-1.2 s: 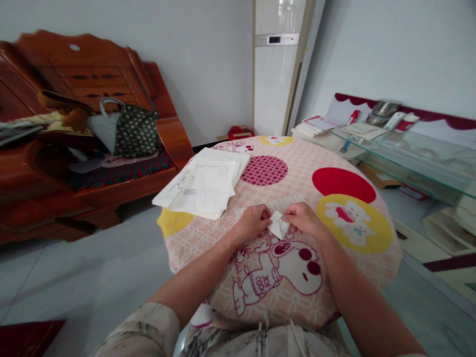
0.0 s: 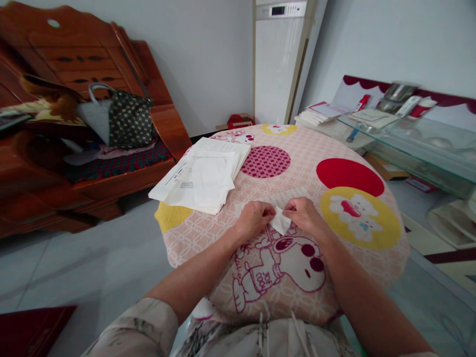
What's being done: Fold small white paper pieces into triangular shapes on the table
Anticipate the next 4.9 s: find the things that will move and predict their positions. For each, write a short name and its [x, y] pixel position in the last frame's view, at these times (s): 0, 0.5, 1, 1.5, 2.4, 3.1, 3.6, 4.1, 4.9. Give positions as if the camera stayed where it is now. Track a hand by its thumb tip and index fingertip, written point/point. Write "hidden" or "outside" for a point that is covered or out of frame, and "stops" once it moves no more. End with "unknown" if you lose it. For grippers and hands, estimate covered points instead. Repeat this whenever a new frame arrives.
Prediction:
small folded white paper: [280, 221] [281, 221] [284, 222] [285, 221] [283, 222] [279, 222] [284, 225] [286, 213] [289, 203]
left hand: [270, 216]/[276, 217] [271, 216]/[276, 214] [278, 223]/[280, 223] [278, 225]/[280, 223] [275, 227]/[275, 228] [267, 213]/[270, 212] [278, 213]/[275, 214] [282, 203]/[278, 208] [281, 200]/[275, 206]
right hand: [285, 213]/[285, 217] [286, 212]/[285, 216] [286, 212]/[286, 215] [290, 215]/[294, 216] [280, 210]/[276, 210] [282, 210]/[277, 208] [284, 203]/[283, 201] [285, 200]/[286, 205] [291, 191]/[293, 198]

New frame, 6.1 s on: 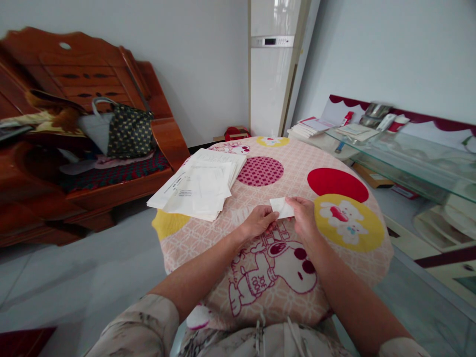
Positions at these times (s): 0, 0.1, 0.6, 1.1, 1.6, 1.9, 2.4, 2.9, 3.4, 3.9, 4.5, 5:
small folded white paper: [282, 208] [282, 208] [283, 207] [280, 211] [276, 210] [267, 213] [271, 225] stops
left hand: [283, 214]/[275, 222] [283, 215]/[275, 222] [282, 213]/[276, 219] [271, 201]/[266, 211] [269, 209]/[262, 215] [249, 210]/[262, 208] [263, 226]/[269, 227] [265, 232]/[268, 232] [266, 229]/[270, 233] [262, 222]/[263, 225] [263, 219]/[260, 221] [264, 219]/[259, 220]
right hand: [286, 198]/[289, 206] [286, 197]/[289, 206] [286, 196]/[289, 205] [282, 199]/[286, 208] [280, 206]/[281, 208] [275, 215]/[271, 222] [273, 234]/[274, 241] [273, 234]/[274, 237] [276, 230]/[275, 238] [279, 225]/[279, 230] [281, 222]/[284, 229] [281, 221]/[283, 228]

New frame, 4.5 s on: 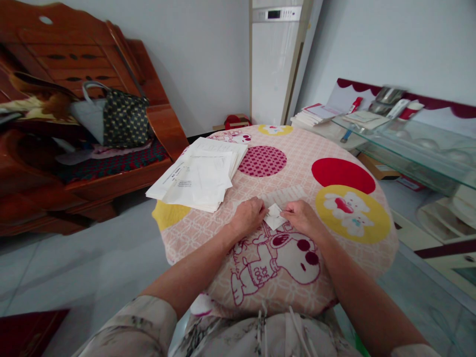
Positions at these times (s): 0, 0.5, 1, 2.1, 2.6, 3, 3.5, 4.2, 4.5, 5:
left hand: [266, 210]/[262, 212] [266, 210]/[260, 211] [272, 220]/[277, 221] [272, 224]/[281, 217] [264, 214]/[273, 215] [255, 208]/[261, 207] [261, 212]/[263, 211] [258, 209]/[264, 208] [267, 215]/[264, 210] [278, 209]/[273, 205]
right hand: [283, 213]/[287, 221] [283, 213]/[286, 219] [285, 214]/[288, 222] [291, 218]/[289, 219] [275, 212]/[273, 211] [274, 214]/[274, 212] [269, 213]/[272, 213] [271, 214]/[272, 213] [275, 214]/[275, 210] [277, 205]/[277, 208]

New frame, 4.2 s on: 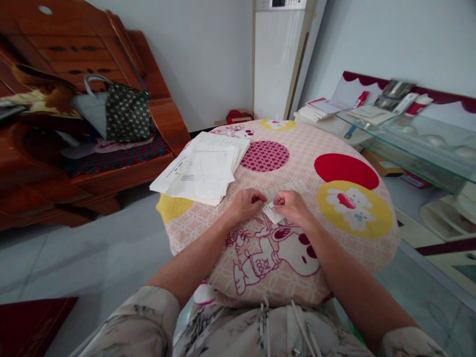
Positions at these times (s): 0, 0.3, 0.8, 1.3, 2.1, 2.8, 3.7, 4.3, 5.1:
small folded white paper: [272, 212] [275, 212] [279, 203] [277, 205] [279, 208] [275, 208] [277, 202] [275, 192] [272, 214]
left hand: [260, 203]/[266, 202] [268, 209]/[266, 204] [280, 203]/[275, 199] [278, 203]/[272, 207] [275, 201]/[267, 207] [276, 204]/[269, 207] [274, 204]/[269, 209] [272, 196]/[265, 194] [262, 214]/[270, 212]
right hand: [273, 209]/[274, 207] [277, 208]/[277, 204] [279, 199]/[279, 202] [276, 199]/[275, 201] [276, 202]/[274, 206] [274, 208]/[273, 210] [283, 191]/[284, 198] [276, 201]/[278, 203] [285, 214]/[279, 219]

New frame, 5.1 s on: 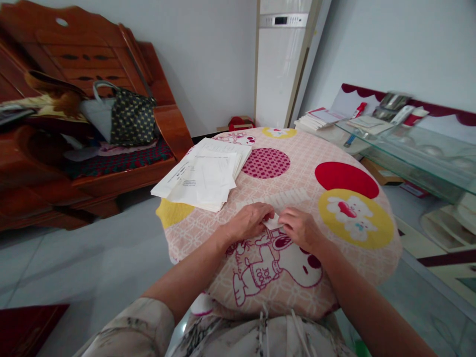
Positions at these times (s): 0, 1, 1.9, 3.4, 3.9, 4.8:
left hand: [263, 221]/[271, 220] [265, 218]/[264, 223] [265, 216]/[263, 218] [267, 227]/[276, 228] [267, 225]/[276, 228] [269, 221]/[276, 209]

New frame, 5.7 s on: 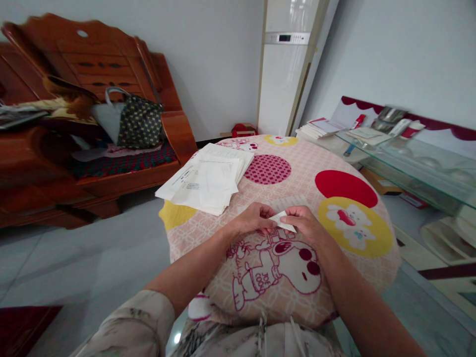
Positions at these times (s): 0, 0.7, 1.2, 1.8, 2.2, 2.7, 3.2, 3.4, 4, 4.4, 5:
small folded white paper: [281, 220] [279, 220] [281, 220] [276, 210] [275, 206] [275, 210] [276, 211] [276, 211] [278, 204] [279, 203] [269, 209]
left hand: [279, 228]/[276, 224] [276, 228]/[276, 230] [266, 220]/[262, 221] [275, 210]/[267, 214] [269, 203]/[267, 208] [270, 204]/[269, 208] [270, 204]/[270, 209] [270, 204]/[269, 208] [270, 206]/[271, 202] [271, 208]/[271, 199] [267, 201]/[267, 205]
right hand: [280, 220]/[282, 224] [276, 223]/[277, 226] [282, 222]/[283, 225] [276, 217]/[278, 223] [282, 209]/[275, 218] [282, 209]/[277, 224] [282, 210]/[278, 224] [283, 209]/[278, 223] [280, 208]/[281, 219] [280, 208]/[281, 220] [274, 216]/[268, 214]

